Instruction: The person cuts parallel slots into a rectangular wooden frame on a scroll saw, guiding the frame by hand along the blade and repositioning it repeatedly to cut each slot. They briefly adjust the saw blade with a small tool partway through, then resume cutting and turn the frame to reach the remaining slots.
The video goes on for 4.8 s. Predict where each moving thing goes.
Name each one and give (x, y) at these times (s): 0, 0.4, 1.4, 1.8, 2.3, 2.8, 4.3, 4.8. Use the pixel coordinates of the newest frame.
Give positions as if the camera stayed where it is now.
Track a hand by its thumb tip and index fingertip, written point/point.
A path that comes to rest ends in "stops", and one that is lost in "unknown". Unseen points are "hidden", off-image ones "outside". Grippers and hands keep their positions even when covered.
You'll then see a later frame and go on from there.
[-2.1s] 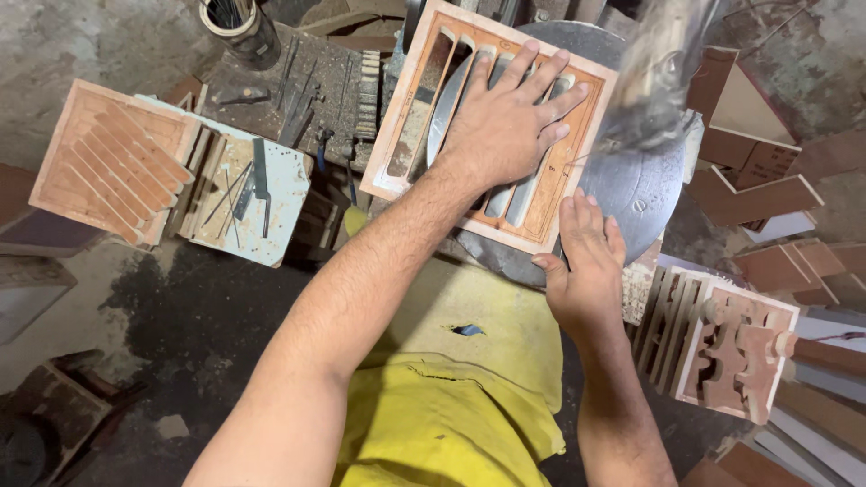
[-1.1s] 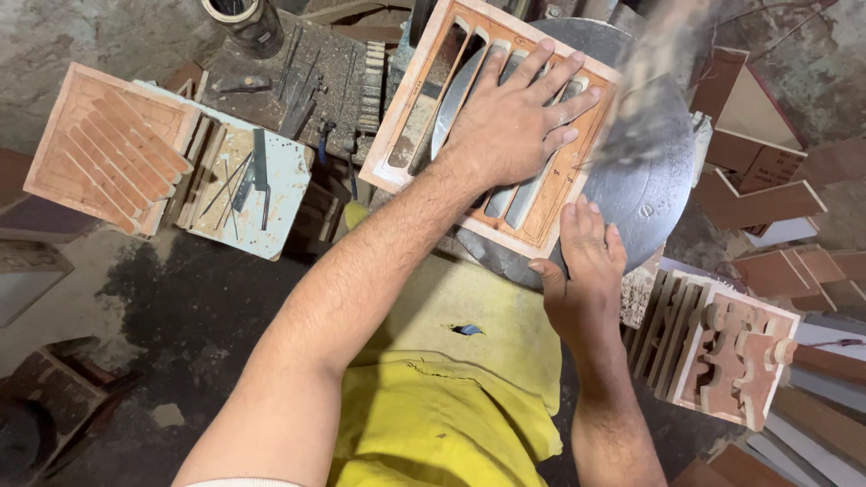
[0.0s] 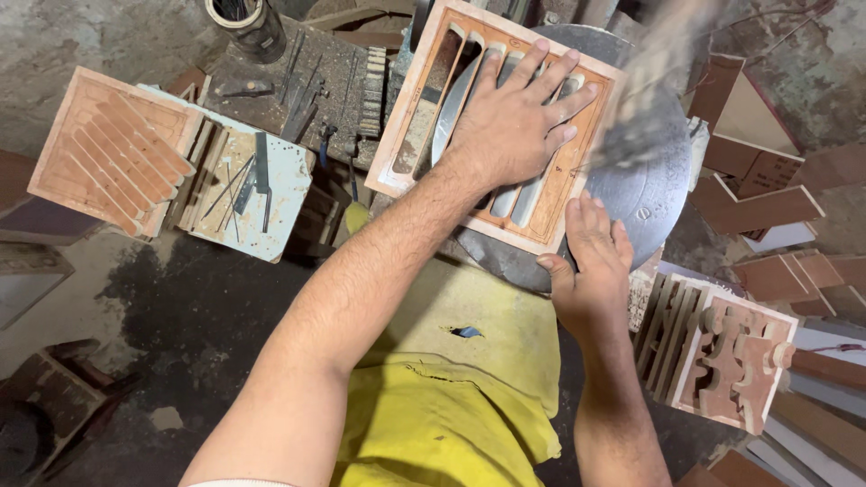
slotted wooden frame: (494, 126) (494, 122) (500, 117) (502, 113) (505, 106) (506, 101) (514, 85) (517, 79)
left hand: (570, 131)/(591, 85) (573, 126)/(595, 82) (577, 118)/(599, 74) (576, 115)/(599, 70) (579, 112)/(601, 66) (583, 104)/(606, 57) (588, 82)/(605, 40) (594, 76)/(613, 30)
right hand: (544, 255)/(574, 203) (546, 253)/(578, 199) (551, 245)/(581, 192) (553, 241)/(583, 188) (553, 236)/(585, 183) (556, 230)/(587, 177) (562, 210)/(589, 165) (565, 204)/(589, 156)

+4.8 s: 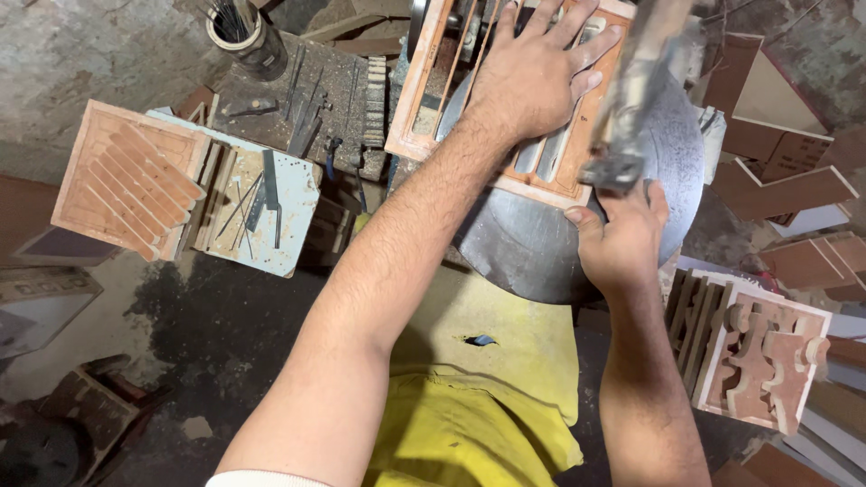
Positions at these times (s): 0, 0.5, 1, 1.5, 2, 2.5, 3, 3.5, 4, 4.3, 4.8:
slotted wooden frame: (516, 84) (517, 78) (509, 77) (479, 112) (461, 146) (460, 190) (478, 229) (489, 237) (492, 238) (494, 239) (501, 247)
left hand: (596, 77)/(616, 27) (593, 69)/(611, 20) (581, 64)/(596, 11) (544, 74)/(541, 15) (552, 165)/(582, 140) (549, 183)/(567, 130) (542, 190)/(557, 134) (548, 190)/(553, 135) (546, 188)/(548, 134) (545, 184)/(547, 130) (532, 191)/(535, 136)
right hand: (571, 210)/(596, 160) (574, 206)/(595, 156) (576, 201)/(590, 184) (540, 200)/(602, 171) (545, 210)/(596, 168) (562, 213)/(592, 156) (581, 205)/(587, 156) (596, 192)/(596, 148) (593, 188)/(597, 143) (588, 185)/(591, 157) (586, 186)/(586, 156)

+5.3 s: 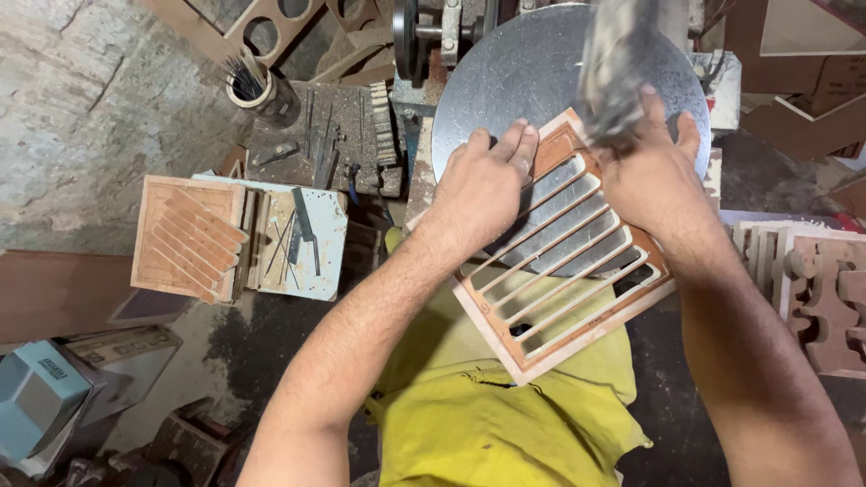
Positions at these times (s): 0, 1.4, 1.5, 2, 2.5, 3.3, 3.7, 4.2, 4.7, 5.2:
slotted wooden frame: (544, 245) (637, 230) (637, 231) (638, 233) (634, 226) (641, 221) (642, 219) (642, 217) (641, 235) (639, 225)
left hand: (519, 176)/(526, 126) (555, 180)/(554, 123) (555, 178)/(555, 123) (552, 182)/(555, 123) (550, 184)/(545, 128) (556, 176)/(551, 121) (557, 174)/(552, 119) (560, 173)/(556, 117) (560, 184)/(559, 125) (553, 174)/(555, 117)
right hand: (602, 152)/(594, 137) (618, 140)/(606, 110) (617, 142)/(607, 114) (725, 202)/(784, 149) (731, 267)/(743, 228) (743, 263)/(757, 227) (743, 263)/(759, 227) (744, 261)/(757, 222) (742, 284)/(760, 238) (740, 274)/(757, 233)

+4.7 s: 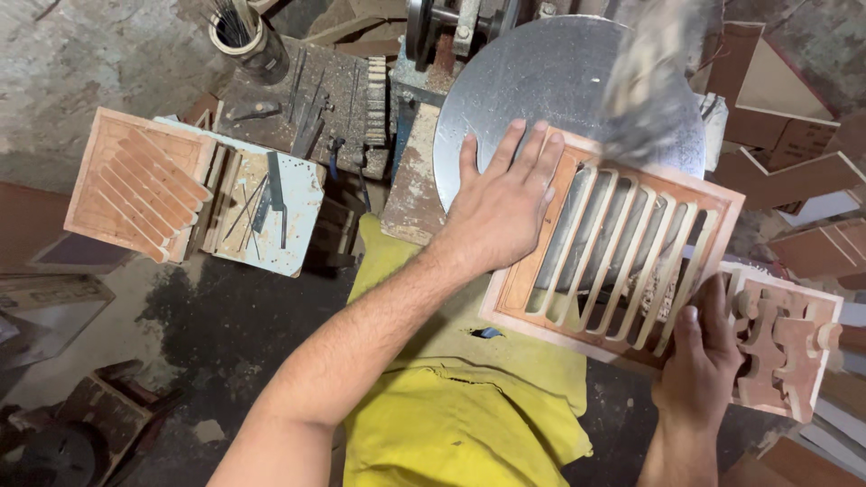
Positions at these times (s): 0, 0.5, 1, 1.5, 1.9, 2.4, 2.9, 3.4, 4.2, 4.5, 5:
slotted wooden frame: (610, 252) (609, 242) (609, 238) (609, 231) (609, 228) (611, 224) (612, 217) (613, 210) (618, 201) (617, 196) (618, 187)
left hand: (544, 192)/(552, 134) (539, 181)/(549, 126) (529, 177)/(550, 119) (539, 174)/(548, 120) (537, 170)/(548, 114) (536, 169)/(548, 112) (539, 164)/(552, 104) (536, 155)/(551, 97) (544, 147)/(556, 89) (548, 138)/(556, 83) (551, 131)/(558, 76)
right hand: (690, 310)/(712, 271) (690, 301)/(710, 265) (689, 292)/(710, 260) (689, 285)/(706, 251) (690, 280)/(708, 248) (690, 277)/(706, 243) (690, 268)/(702, 233) (693, 260)/(708, 224) (697, 249)/(713, 213) (694, 246)/(704, 205) (696, 238)/(704, 197)

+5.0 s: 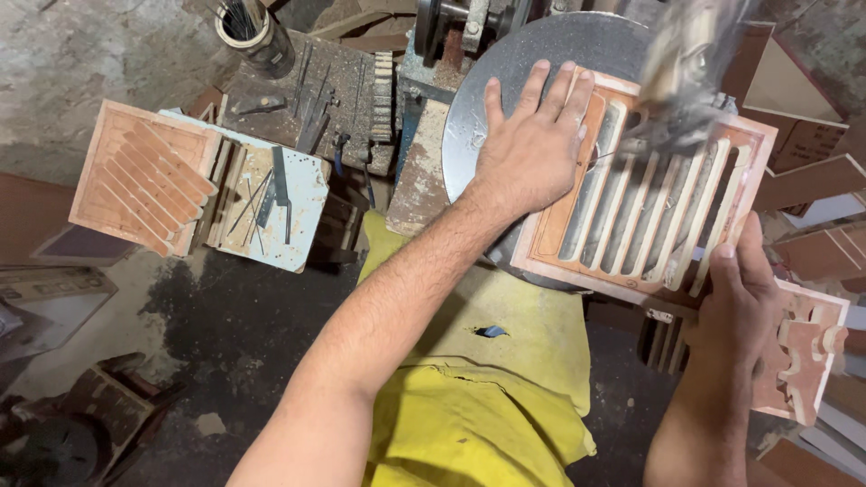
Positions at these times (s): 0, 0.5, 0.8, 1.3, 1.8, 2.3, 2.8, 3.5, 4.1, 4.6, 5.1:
slotted wooden frame: (641, 191) (646, 186) (643, 191) (652, 184) (653, 179) (654, 173) (656, 165) (660, 157) (665, 149) (665, 142) (669, 135)
left hand: (573, 130)/(581, 73) (575, 124)/(582, 67) (568, 154)/(579, 96) (560, 172)/(570, 114) (562, 167)/(571, 109) (562, 159)/(572, 102) (565, 152)/(573, 97) (566, 142)/(577, 86) (570, 137)/(579, 81) (571, 128)/(583, 71) (578, 118)/(586, 62)
right hand: (723, 245)/(732, 203) (727, 239)/(739, 197) (723, 245)/(736, 201) (734, 239)/(745, 196) (732, 234)/(745, 192) (733, 229)/(742, 184) (736, 216)/(744, 174) (740, 208)/(742, 164) (746, 195)/(745, 152) (749, 192)/(750, 147) (750, 187)/(746, 146)

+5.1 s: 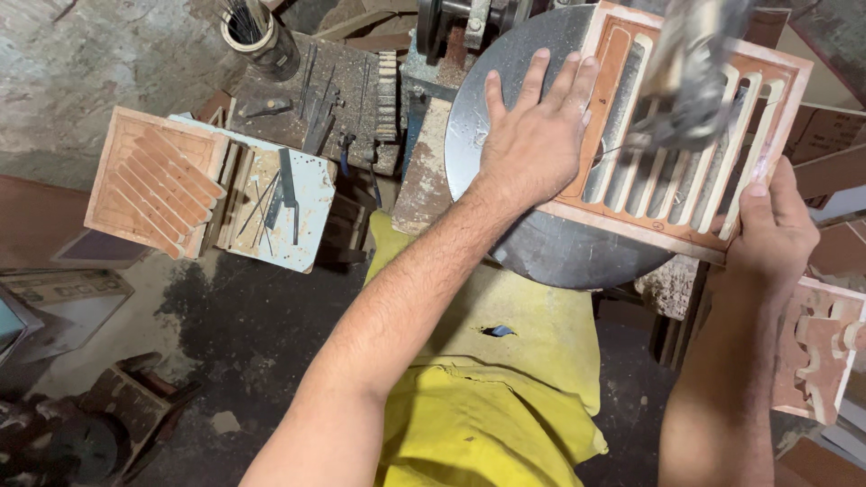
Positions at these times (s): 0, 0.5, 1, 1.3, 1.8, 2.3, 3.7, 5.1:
slotted wooden frame: (673, 131) (675, 121) (676, 113) (680, 111) (682, 105) (682, 99) (643, 57) (559, 56)
left hand: (578, 115)/(587, 59) (582, 106)/(587, 51) (583, 100)/(591, 39) (587, 95)/(594, 37) (589, 88)/(595, 30) (588, 88)/(596, 29) (545, 104)/(571, 33) (553, 126)/(561, 62)
right hand: (758, 184)/(753, 142) (758, 173)/(749, 133) (764, 168)/(759, 135) (767, 159)/(763, 124) (805, 160)/(757, 146) (785, 184)/(802, 180) (577, 204)/(646, 150) (599, 184)/(625, 137)

